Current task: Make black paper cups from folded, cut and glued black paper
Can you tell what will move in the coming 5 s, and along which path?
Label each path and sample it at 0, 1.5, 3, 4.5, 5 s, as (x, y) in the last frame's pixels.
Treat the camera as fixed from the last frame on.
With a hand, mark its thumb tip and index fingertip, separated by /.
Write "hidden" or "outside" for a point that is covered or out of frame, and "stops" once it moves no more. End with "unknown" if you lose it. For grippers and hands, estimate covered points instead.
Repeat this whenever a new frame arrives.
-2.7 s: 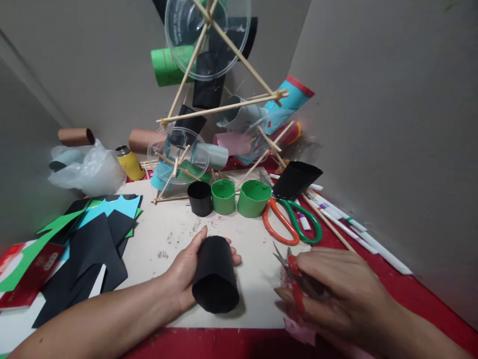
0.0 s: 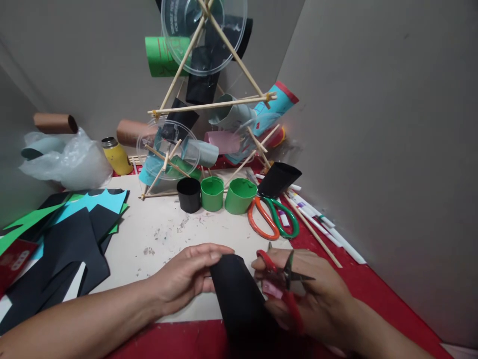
large black paper cup: (240, 299) (198, 277) (200, 262) hidden hidden
small red-handled scissors: (284, 281) (246, 246) (224, 304) (328, 216) (311, 219)
left hand: (226, 262)/(234, 255) (201, 235)/(211, 240) (191, 227)/(200, 231) unknown
right hand: (256, 292)/(257, 276) (242, 256)/(277, 262) (243, 344)/(216, 284) (346, 233)/(269, 232) (322, 236)/(258, 240)

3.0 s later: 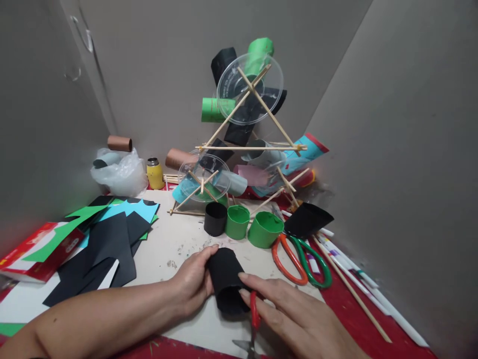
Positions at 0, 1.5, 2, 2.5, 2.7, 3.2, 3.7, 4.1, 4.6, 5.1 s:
large black paper cup: (228, 281) hidden hidden (211, 305) (211, 272) (214, 287) (213, 300) (218, 308) stops
small red-handled scissors: (253, 324) (362, 260) (346, 261) (343, 256) (324, 265) (275, 293) (261, 300) stops
right hand: outside/(246, 304) (379, 278)/(302, 264) (357, 277)/(289, 271) (343, 274)/(285, 265) (313, 281)/(308, 300) (267, 305)/(300, 326) (261, 322)/(280, 326) (265, 322)/(281, 330) (263, 321)/(283, 331) (267, 324)/(286, 336)

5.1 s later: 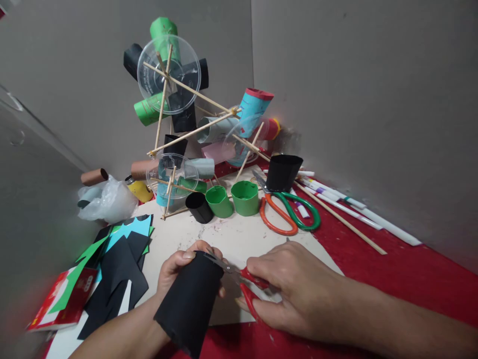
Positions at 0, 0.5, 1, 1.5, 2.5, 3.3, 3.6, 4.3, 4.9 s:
small red-handled scissors: (240, 276) (241, 276) (246, 272) (245, 276) (250, 279) (252, 276) (257, 282) (255, 279) (254, 278)
left hand: (190, 256)/(206, 256) (191, 254)/(206, 257) (193, 253)/(208, 254) (197, 257)/(213, 260) (201, 260)/(215, 262) stops
right hand: (250, 293)/(269, 297) (252, 286)/(272, 294) (251, 283)/(275, 291) (253, 287)/(271, 293) (266, 289)/(285, 299) (267, 285)/(292, 304) (271, 299)/(291, 306) (273, 296)/(292, 294) (275, 289)/(295, 303)

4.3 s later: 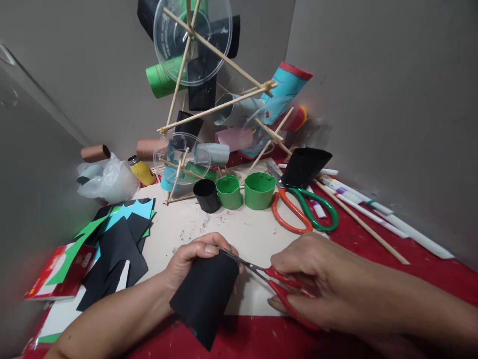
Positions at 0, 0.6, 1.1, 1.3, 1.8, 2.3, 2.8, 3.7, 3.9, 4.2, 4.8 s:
large black paper cup: (205, 296) (205, 296) (206, 298) (205, 297) (188, 311) (200, 311) (220, 242) (230, 252) stops
small red-handled scissors: (267, 274) (266, 273) (268, 277) (268, 276) (265, 258) (262, 265) (292, 261) (271, 287) (272, 289) (257, 285) (260, 273)
left hand: (214, 250)/(226, 254) (213, 251)/(226, 255) (213, 254)/(226, 257) (214, 252)/(226, 256) (201, 259)/(230, 248) (221, 267)/(241, 251) (209, 224)/(229, 233) (193, 216)/(203, 212) (203, 257)/(211, 241) (244, 309)/(236, 321) (223, 278)/(220, 312)
right hand: (286, 294)/(311, 295) (290, 287)/(314, 305) (293, 296)/(317, 296) (292, 294)/(322, 298) (276, 265)/(298, 279) (284, 267)/(290, 273) (273, 270)/(273, 260) (278, 285)/(258, 267) (279, 287)/(259, 265) (276, 289)/(263, 264) (280, 270)/(268, 250)

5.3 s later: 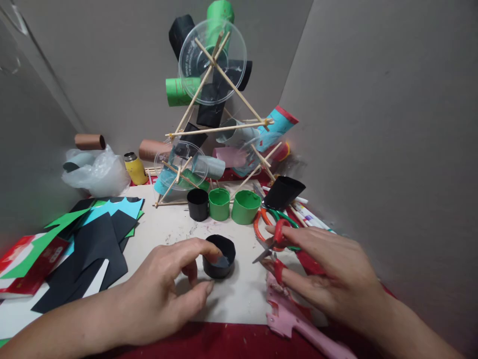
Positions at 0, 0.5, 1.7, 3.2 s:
large black paper cup: (220, 256) (216, 239) (208, 244) (206, 248)
small red-handled scissors: (275, 248) (291, 242) (280, 241) (288, 242)
left hand: (208, 282)/(224, 265) (212, 256)/(208, 268) (216, 264)/(221, 226) (198, 217)/(202, 226)
right hand: (280, 254)/(269, 238) (276, 245)/(273, 231) (271, 244)/(266, 233) (266, 249)/(266, 244)

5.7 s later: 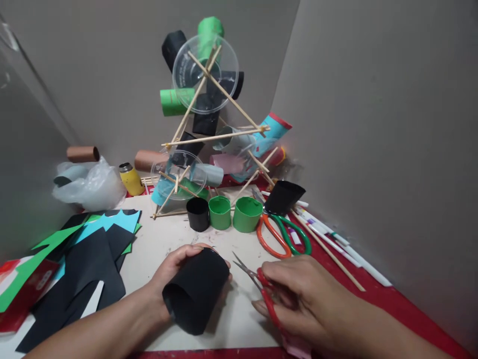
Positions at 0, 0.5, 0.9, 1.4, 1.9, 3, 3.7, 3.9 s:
large black paper cup: (196, 291) (199, 293) (207, 303) (211, 304) (212, 304) (211, 302) stops
small red-handled scissors: (260, 283) (255, 277) (247, 283) (245, 287) (246, 289) (247, 294) (251, 285) (250, 289)
left hand: (202, 250)/(212, 253) (204, 249)/(213, 256) (214, 264)/(222, 265) (217, 269)/(223, 270) (217, 270)/(224, 271) (215, 269)/(225, 271) stops
right hand: (260, 298)/(286, 306) (263, 291)/(281, 304) (259, 300)/(273, 306) (261, 311)/(269, 308) (260, 311)/(270, 309) (263, 316)/(280, 318) (269, 301)/(284, 309) (265, 309)/(280, 312)

